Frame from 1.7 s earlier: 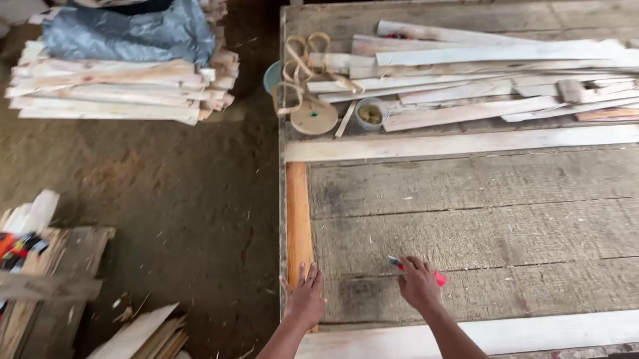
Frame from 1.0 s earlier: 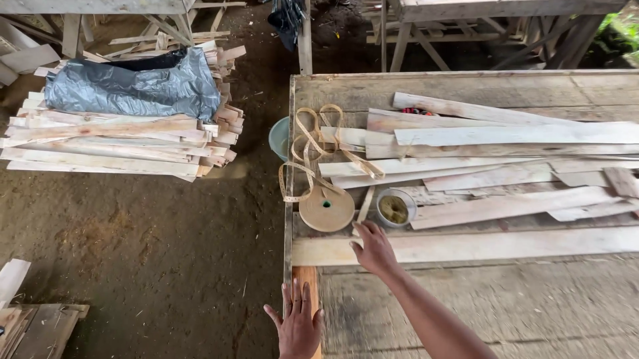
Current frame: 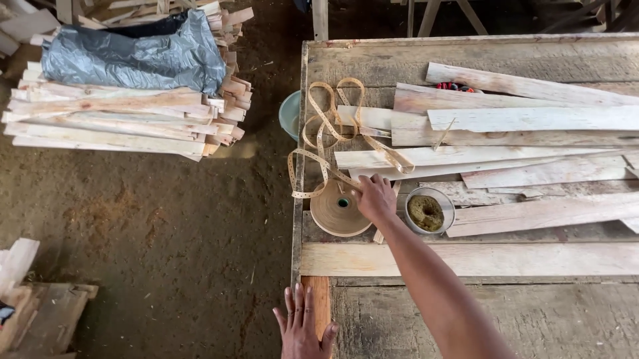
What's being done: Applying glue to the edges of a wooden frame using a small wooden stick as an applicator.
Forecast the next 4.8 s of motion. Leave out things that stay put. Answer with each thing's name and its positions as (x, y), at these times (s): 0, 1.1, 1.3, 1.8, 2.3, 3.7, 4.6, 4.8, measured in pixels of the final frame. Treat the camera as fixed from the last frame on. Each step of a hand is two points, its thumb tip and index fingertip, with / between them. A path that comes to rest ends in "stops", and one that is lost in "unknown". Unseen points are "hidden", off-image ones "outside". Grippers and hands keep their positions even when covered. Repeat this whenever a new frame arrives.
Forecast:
clear plastic cup with brown filling: (428, 211) (430, 215) (434, 254) outside outside outside outside outside
perforated brown paper tape strip: (315, 158) (360, 207) (355, 217) (401, 298) outside (411, 330) (403, 312) (400, 310)
left hand: (338, 321)/(310, 288) (336, 319)/(311, 287) (336, 318)/(311, 285) outside outside outside outside outside
right hand: (354, 194)/(360, 180) (423, 248)/(424, 244) (433, 292)/(434, 280) outside outside outside outside outside

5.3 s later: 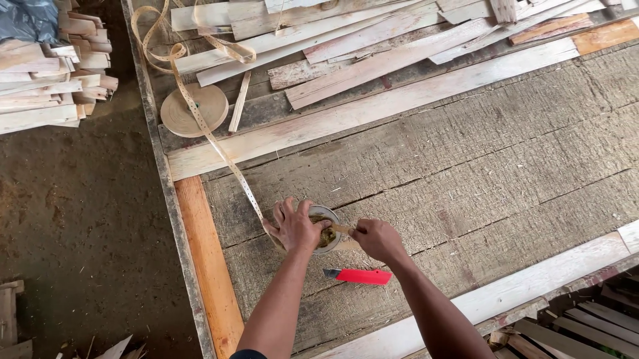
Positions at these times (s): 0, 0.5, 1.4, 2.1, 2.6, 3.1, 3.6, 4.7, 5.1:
perforated brown paper tape strip: (234, 168) (245, 200) (229, 250) (230, 246) (230, 242) (228, 241) (227, 241) (226, 241) (226, 235)
left hand: (327, 222)/(310, 207) (278, 253)/(283, 245) outside outside outside outside outside outside outside
right hand: (352, 236)/(358, 241) (358, 288)/(356, 294) outside outside outside outside outside outside outside

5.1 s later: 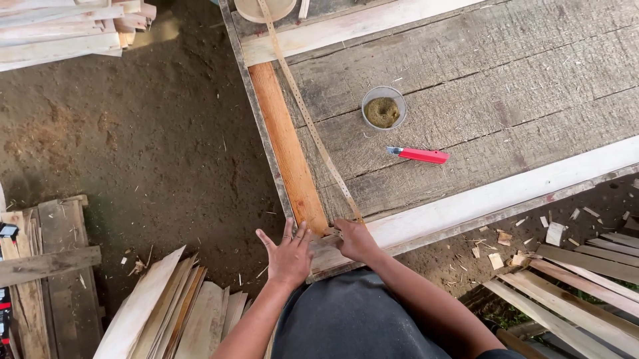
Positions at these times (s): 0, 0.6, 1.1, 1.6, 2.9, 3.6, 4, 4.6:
perforated brown paper tape strip: (305, 112) (306, 103) (306, 87) (300, 72) (310, 63) (313, 61) (295, 58) (278, 37)
left hand: (313, 254)/(310, 231) (346, 211)/(340, 214) (366, 151)/(365, 155) (373, 105)/(367, 90) (414, 119)/(400, 92) (387, 99)/(383, 86) (311, 99)/(308, 98) (256, 64)/(253, 55)
right hand: (336, 243)/(337, 233) (350, 221)/(348, 217) (389, 185)/(387, 191) (396, 126)/(393, 133) (406, 117)/(403, 125) (415, 124)/(412, 131) (353, 119)/(353, 128) (287, 79)/(290, 87)

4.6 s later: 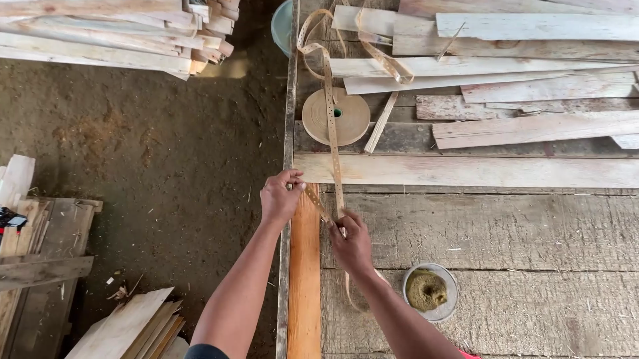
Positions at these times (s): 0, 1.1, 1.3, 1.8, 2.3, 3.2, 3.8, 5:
left hand: (304, 187)/(304, 177) (296, 178)/(291, 154) (298, 177)/(282, 152) (314, 190)/(306, 168) (317, 196)/(309, 178) (336, 212)/(312, 179) (330, 202)/(307, 168) (338, 242)/(328, 226)
right hand: (331, 224)/(332, 229) (320, 213)/(320, 221) (321, 214)/(321, 221) (319, 214)/(320, 220) (319, 211)/(320, 220) (338, 205)/(331, 215) (339, 204)/(332, 215) (347, 238)/(339, 239)

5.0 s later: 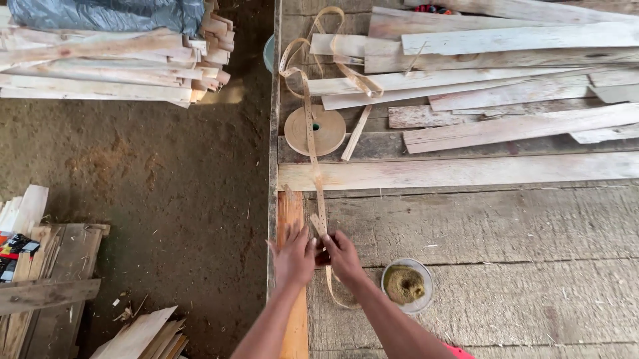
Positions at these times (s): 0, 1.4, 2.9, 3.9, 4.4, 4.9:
perforated brown paper tape strip: (318, 179) (333, 208) (335, 208) (321, 198) (324, 197) (325, 203)
left hand: (316, 240)/(308, 228) (406, 300)/(412, 274) (366, 283)/(377, 265) (276, 216)/(272, 208) (303, 214)/(285, 192) (306, 214)/(286, 192)
right hand: (328, 238)/(322, 240) (424, 295)/(426, 293) (414, 314)/(409, 300) (300, 181)/(305, 180) (302, 181)/(307, 180) (290, 191)/(301, 177)

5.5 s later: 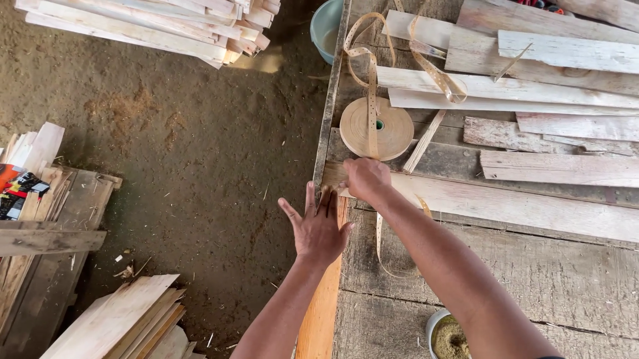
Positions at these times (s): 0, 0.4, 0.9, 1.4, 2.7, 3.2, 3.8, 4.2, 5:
perforated brown paper tape strip: (379, 221) (378, 226) (379, 170) (372, 153) (380, 161) (385, 155) (382, 220) (381, 297) (388, 293)
left hand: (353, 223)/(333, 194) (371, 219)/(338, 187) (371, 220)/(339, 187) (356, 223)/(327, 188) (354, 233)/(327, 198) (341, 223)/(324, 201) (386, 349)/(395, 318) outside outside
right hand: (347, 187)/(350, 179) (347, 189)/(348, 182) (352, 200)/(355, 205) (359, 198)/(363, 182) (342, 193)/(350, 173) (343, 185)/(358, 170) (413, 342)/(410, 346) outside outside

